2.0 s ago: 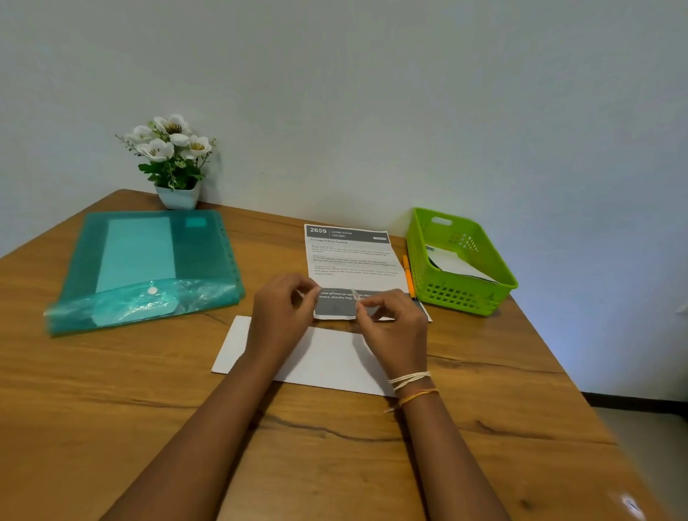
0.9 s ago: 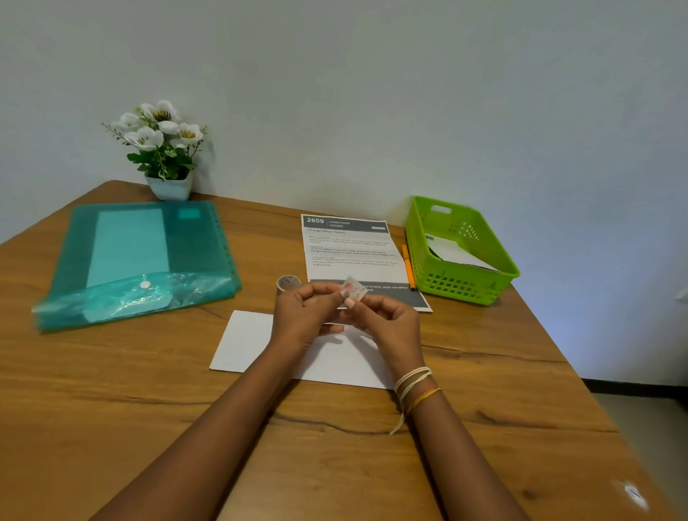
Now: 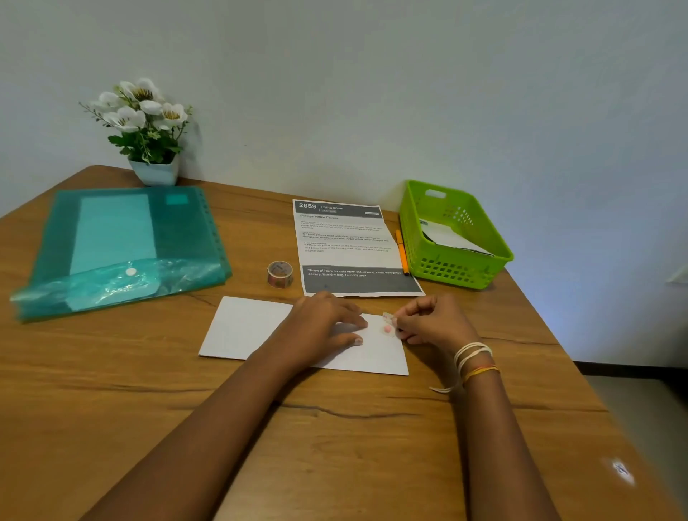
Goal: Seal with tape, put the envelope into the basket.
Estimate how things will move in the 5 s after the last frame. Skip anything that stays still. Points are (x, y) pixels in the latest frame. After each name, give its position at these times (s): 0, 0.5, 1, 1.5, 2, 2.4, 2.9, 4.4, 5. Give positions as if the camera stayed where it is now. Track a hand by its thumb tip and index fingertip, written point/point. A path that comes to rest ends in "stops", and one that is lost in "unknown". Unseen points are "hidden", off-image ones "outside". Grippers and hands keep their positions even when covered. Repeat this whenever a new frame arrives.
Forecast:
white envelope: (305, 335) (305, 335) (305, 335) (305, 335) (305, 335) (305, 335) (305, 335) (302, 357) (337, 390)
left hand: (364, 333)/(371, 313) (364, 333)/(370, 315) (373, 337)/(390, 319) (372, 338)/(392, 323) (373, 338)/(391, 329) (372, 337)/(388, 319) (372, 337)/(388, 320) (381, 351)/(364, 310) (362, 342)/(329, 323)
right hand: (397, 323)/(395, 322) (397, 321)/(393, 321) (398, 322)/(393, 322) (395, 320)/(391, 321) (383, 316)/(391, 319) (386, 323)/(395, 329) (386, 323)/(393, 330) (393, 342)/(395, 332) (402, 340)/(406, 328)

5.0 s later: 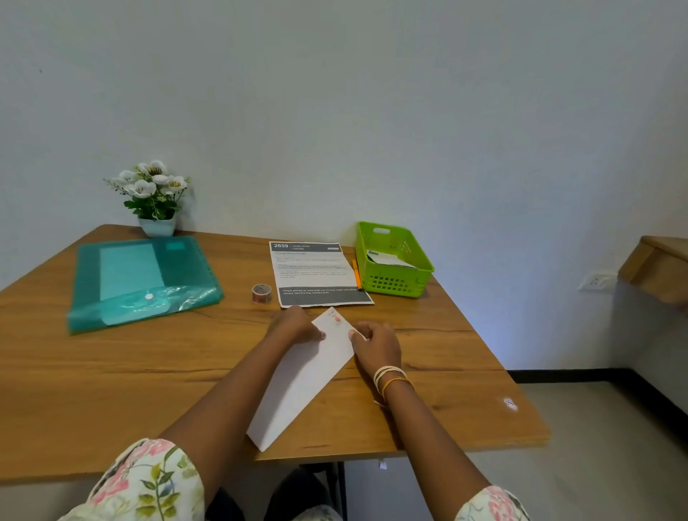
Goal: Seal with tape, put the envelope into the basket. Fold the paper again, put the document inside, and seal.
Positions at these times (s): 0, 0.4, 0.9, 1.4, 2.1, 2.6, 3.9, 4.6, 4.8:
small piece of patterned tape: (337, 318) (336, 271) (392, 219) (386, 214) hidden hidden hidden hidden hidden
white envelope: (307, 371) (342, 334) (388, 270) (398, 240) (387, 255) stops
printed paper document: (315, 272) (315, 272) (315, 272) (315, 272) (315, 272) (315, 272) (306, 289) (305, 331) (304, 333)
left hand: (324, 334)/(300, 325) (341, 291)/(320, 292) (369, 301)/(362, 300) (393, 266)/(385, 260) (369, 259)/(369, 258) (293, 300)/(300, 296) (239, 285)/(251, 291) (243, 320)/(236, 305) (239, 319)/(234, 301)
right hand: (353, 330)/(357, 324) (358, 336)/(354, 329) (399, 272)/(398, 266) (408, 265)/(410, 257) (405, 256)/(405, 261) (320, 311)/(323, 301) (334, 328)/(333, 328) (388, 352)/(374, 356) (374, 335)/(355, 338)

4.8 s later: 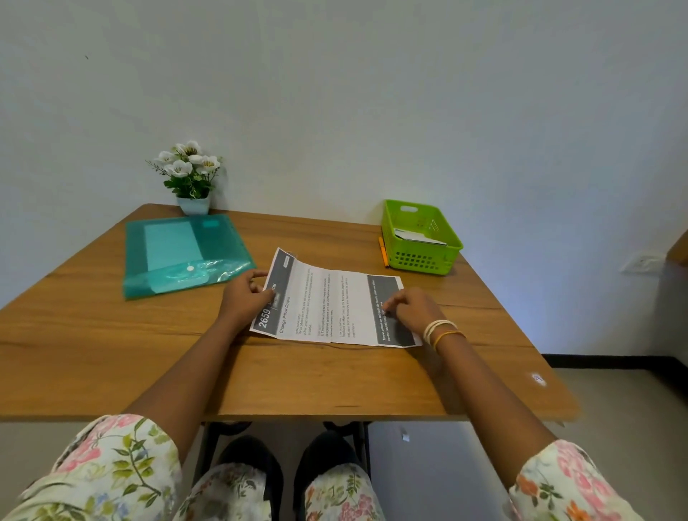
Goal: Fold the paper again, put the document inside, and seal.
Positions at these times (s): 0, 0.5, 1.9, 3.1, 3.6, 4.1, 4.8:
printed paper document: (333, 306) (336, 306) (349, 306) (348, 313) (348, 314) (351, 305) (356, 310)
left hand: (273, 291)/(267, 274) (253, 270)/(271, 272) (312, 297)/(293, 298) (309, 294)/(303, 294) (302, 296)/(296, 297) (320, 292)/(329, 287) (340, 314)/(346, 302)
right hand: (401, 309)/(383, 312) (332, 316)/(340, 301) (339, 314)/(339, 304) (345, 313)/(341, 310) (348, 320)/(343, 306) (325, 299)/(336, 303) (376, 312)/(370, 300)

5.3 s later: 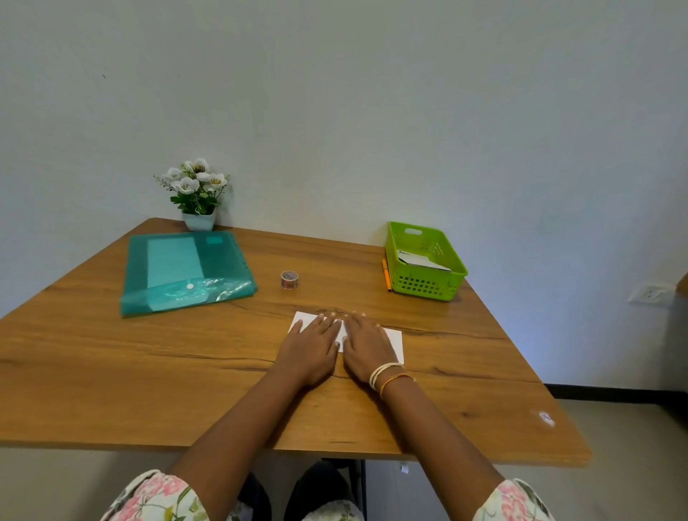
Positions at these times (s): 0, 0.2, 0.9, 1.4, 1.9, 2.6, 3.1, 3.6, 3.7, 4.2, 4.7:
printed paper document: (344, 336) (342, 336) (338, 334) (375, 316) stops
teal plastic folder: (187, 271) (187, 271) (187, 271) (187, 271) (186, 268) (241, 294) (240, 298) (242, 297) (242, 296) (241, 294) (232, 293)
white envelope: (175, 269) (175, 269) (175, 269) (175, 269) (173, 266) (226, 290) (226, 294) (227, 294) (226, 294) (222, 293) (232, 299)
left hand: (336, 338)/(338, 314) (333, 338)/(335, 314) (306, 333)/(306, 308) (298, 327)/(296, 302) (222, 298)/(200, 275) (273, 329)/(261, 287) (230, 342)/(232, 311) (207, 314)/(213, 306) stops
right hand: (348, 336)/(345, 315) (343, 339)/(345, 314) (370, 345)/(374, 318) (357, 327)/(368, 307) (302, 331)/(309, 318) (279, 331)/(277, 302) (285, 347)/(285, 345) (252, 333)/(258, 313) (240, 336)/(252, 310) (233, 314)/(259, 308) (263, 320)/(265, 312)

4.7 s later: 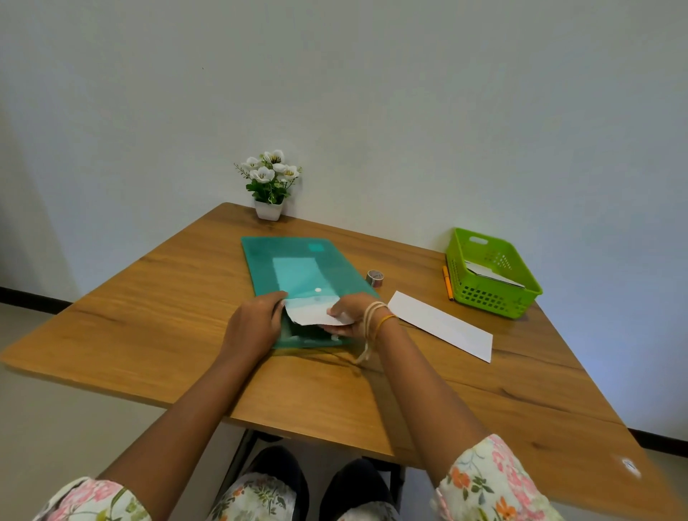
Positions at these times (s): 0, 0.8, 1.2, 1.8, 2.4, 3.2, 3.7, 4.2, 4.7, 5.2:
printed paper document: (440, 325) (440, 325) (440, 325) (440, 325) (440, 325) (434, 349) (440, 372) (441, 374) (423, 376) (402, 369)
teal plastic folder: (304, 284) (297, 275) (291, 273) (260, 260) stops
white envelope: (306, 290) (404, 280) (368, 304) (346, 283) (350, 296) (354, 297) (351, 296) (359, 298) stops
left hand: (280, 302)/(284, 292) (280, 307)/(277, 282) (331, 319)/(327, 294) (293, 302)/(281, 282) (372, 328)/(363, 303) (373, 334)/(370, 312) (370, 334)/(368, 322) (378, 335)/(378, 327) (380, 321)/(379, 315) (381, 324)/(381, 319)
right hand: (329, 313)/(331, 305) (447, 292)/(448, 291) (392, 323)/(394, 318) (372, 309)/(368, 299) (417, 307)/(423, 299) (426, 334)/(433, 337) (429, 360)/(434, 357) (428, 358)/(432, 353) (408, 364)/(413, 361) (388, 335)/(404, 340)

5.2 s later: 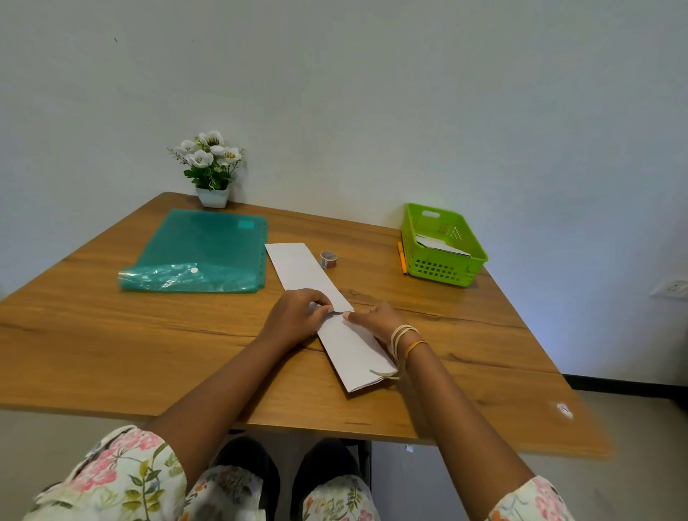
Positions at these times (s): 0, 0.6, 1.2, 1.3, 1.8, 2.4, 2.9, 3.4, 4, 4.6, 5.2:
printed paper document: (354, 346) (331, 325) (330, 315) (328, 313) hidden hidden hidden hidden hidden hidden hidden
white envelope: (306, 277) (305, 276) (305, 275) (306, 275) (305, 278) (304, 280) (303, 281) (303, 282) (296, 258) (326, 284) (357, 301)
left hand: (331, 304)/(331, 300) (327, 302)/(328, 297) (325, 298)/(326, 297) (326, 298)/(327, 298) (326, 302)/(328, 302) (328, 311)/(327, 309) (321, 321)/(332, 307) (321, 328)/(333, 310) (311, 295)/(299, 258) (272, 285)/(281, 283) (300, 282)/(289, 280)
right hand: (338, 315)/(355, 318) (332, 321)/(338, 314) (331, 320)/(344, 305) (331, 315)/(346, 301) (336, 310)/(343, 305) (341, 316)/(343, 313) (332, 322)/(331, 321) (335, 315)/(346, 312) (317, 270)/(316, 279) (385, 279)/(405, 285) (418, 310)/(420, 305)

